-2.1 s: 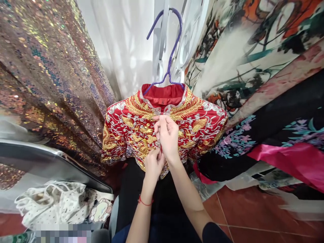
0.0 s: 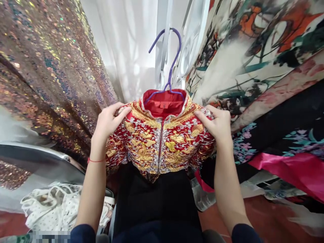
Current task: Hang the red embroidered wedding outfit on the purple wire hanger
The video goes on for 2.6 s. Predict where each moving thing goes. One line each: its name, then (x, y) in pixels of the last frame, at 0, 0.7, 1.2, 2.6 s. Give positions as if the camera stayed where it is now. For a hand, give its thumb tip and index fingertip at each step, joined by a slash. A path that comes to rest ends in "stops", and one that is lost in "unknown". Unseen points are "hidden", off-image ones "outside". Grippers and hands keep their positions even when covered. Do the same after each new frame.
red and gold embroidered wedding jacket: (161, 138) (159, 138) (153, 136) (160, 137)
left hand: (128, 109)/(124, 114) (124, 114)/(113, 125) (143, 114)/(131, 108) (146, 118)/(137, 121)
right hand: (195, 111)/(208, 120) (191, 115)/(205, 124) (185, 114)/(193, 109) (163, 131)/(160, 139)

